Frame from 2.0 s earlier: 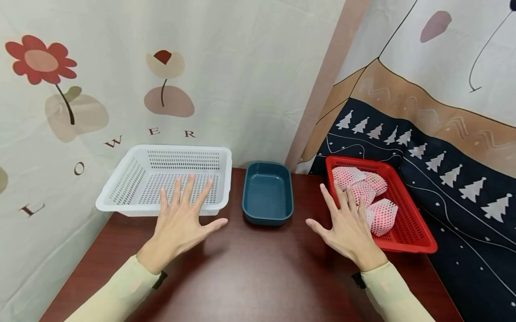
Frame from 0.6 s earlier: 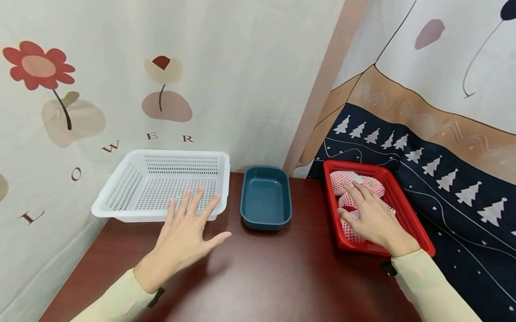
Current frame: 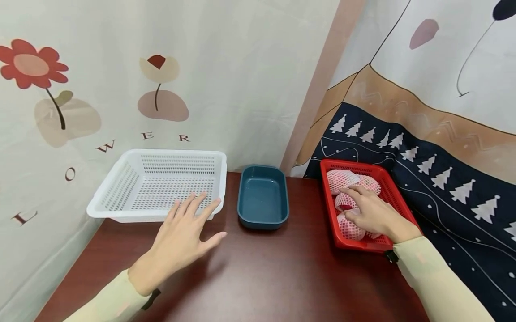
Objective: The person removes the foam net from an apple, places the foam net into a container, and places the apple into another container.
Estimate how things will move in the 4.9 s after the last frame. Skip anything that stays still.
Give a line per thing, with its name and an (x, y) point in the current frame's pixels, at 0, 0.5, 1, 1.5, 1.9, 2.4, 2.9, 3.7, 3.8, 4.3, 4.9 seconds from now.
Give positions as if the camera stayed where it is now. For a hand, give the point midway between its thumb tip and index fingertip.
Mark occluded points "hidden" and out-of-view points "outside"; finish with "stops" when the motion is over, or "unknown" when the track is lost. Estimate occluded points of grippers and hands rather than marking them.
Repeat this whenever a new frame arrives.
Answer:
red apple: (352, 226) (352, 226) (352, 226) (352, 226) (349, 227) (349, 226) (349, 221) (351, 210) (349, 210) (338, 211) (320, 220)
white foam net: (351, 227) (351, 227) (351, 227) (351, 227) (348, 228) (347, 226) (348, 221) (349, 210) (348, 210) (335, 211) (317, 220)
left hand: (215, 218) (218, 220) (222, 222) (226, 223) (230, 224) (233, 226) (238, 226) (246, 226) (247, 226) (252, 226) (257, 226)
right hand: (336, 202) (336, 216) (339, 224) (342, 229) (342, 229) (339, 228) (340, 224) (341, 210) (340, 209) (328, 211) (311, 223)

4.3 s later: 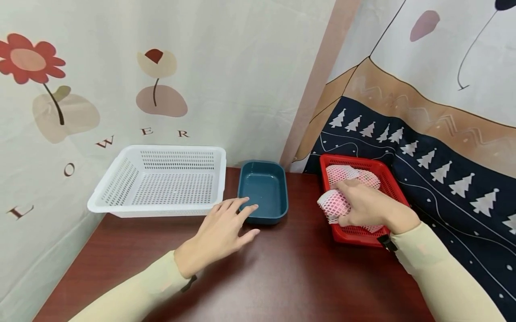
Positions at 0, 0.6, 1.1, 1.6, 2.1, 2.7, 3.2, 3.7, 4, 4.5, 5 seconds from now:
red apple: (336, 205) (318, 214) (298, 230) (288, 240) (289, 239) (287, 234) (282, 228) (277, 223) (276, 221) (273, 220) (268, 221)
white foam net: (334, 205) (316, 214) (296, 230) (286, 240) (287, 239) (287, 234) (283, 228) (279, 223) (277, 221) stops
left hand: (251, 220) (256, 220) (258, 220) (257, 223) (257, 225) (256, 227) (258, 229) (258, 227) (258, 224) (261, 225) (263, 225)
right hand: (327, 205) (310, 217) (291, 231) (280, 241) (281, 239) (279, 234) (275, 228) (269, 223) (267, 219) (269, 216) (264, 213)

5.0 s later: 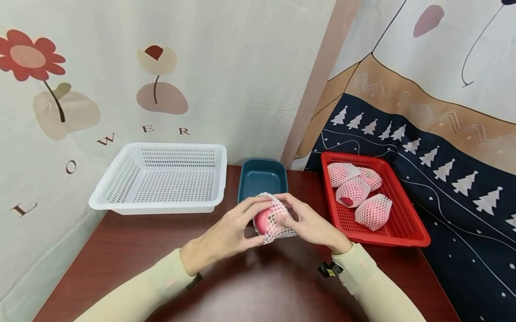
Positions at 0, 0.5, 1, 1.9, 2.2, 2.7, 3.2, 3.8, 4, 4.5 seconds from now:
red apple: (268, 219) (263, 216) (258, 214) (257, 217) (256, 215) (255, 214) (252, 209) (247, 210) (243, 209) (241, 210)
white foam net: (276, 218) (274, 217) (269, 216) (270, 218) (271, 217) (272, 216) (272, 218) (276, 214) (276, 211) (275, 199)
left hand: (264, 222) (259, 219) (256, 217) (256, 220) (255, 217) (254, 215) (250, 212) (243, 212) (240, 211) (238, 212)
right hand: (264, 210) (265, 211) (269, 216) (267, 215) (267, 216) (270, 215) (271, 217) (278, 211) (280, 205) (278, 193)

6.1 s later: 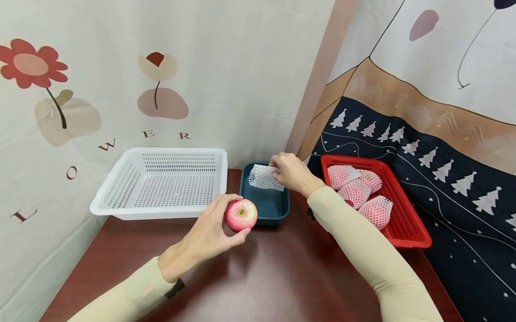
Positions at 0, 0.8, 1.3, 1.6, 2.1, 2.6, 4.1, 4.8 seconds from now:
red apple: (241, 216) (243, 219) (242, 221) (242, 222) (242, 223) (236, 224) (221, 198) (209, 178)
white foam net: (265, 177) (259, 174) (256, 185) (256, 190) (259, 192) (266, 191) stops
left hand: (239, 216) (240, 220) (240, 222) (240, 222) (240, 224) (234, 225) (218, 199) (207, 177)
right hand: (264, 171) (257, 169) (252, 183) (250, 196) (253, 196) (258, 204) (275, 232) (282, 235)

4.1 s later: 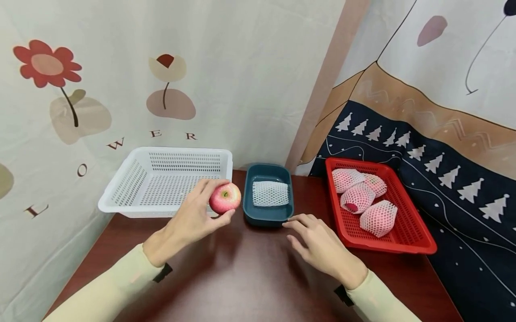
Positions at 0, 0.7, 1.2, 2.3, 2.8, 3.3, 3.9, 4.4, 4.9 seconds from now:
red apple: (226, 199) (215, 178) (210, 168) (207, 167) (207, 169) (209, 171) stops
left hand: (223, 199) (213, 177) (208, 168) (203, 164) (204, 166) (207, 168) (209, 170) (209, 167) (205, 171)
right hand: (279, 233) (285, 237) (289, 237) (304, 228) (314, 225) (323, 222) (328, 218) (332, 217) (332, 214)

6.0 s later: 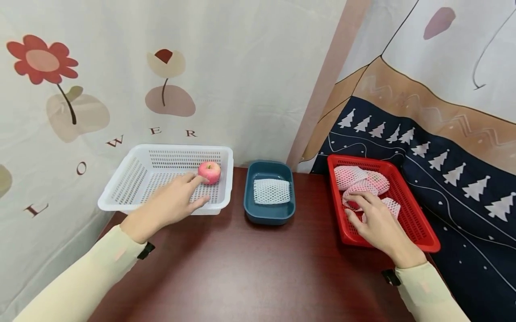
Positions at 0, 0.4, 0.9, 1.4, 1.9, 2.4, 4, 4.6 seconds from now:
apple wrapped in foam net: (390, 208) (390, 208) (390, 208) (390, 208) (390, 208) (390, 208) hidden (376, 217)
left hand: (200, 191) (201, 198) (212, 200) (212, 208) (215, 213) (222, 217) (241, 227) (248, 231)
right hand: (339, 207) (341, 206) (348, 200) (354, 199) (364, 198) (380, 202) unknown

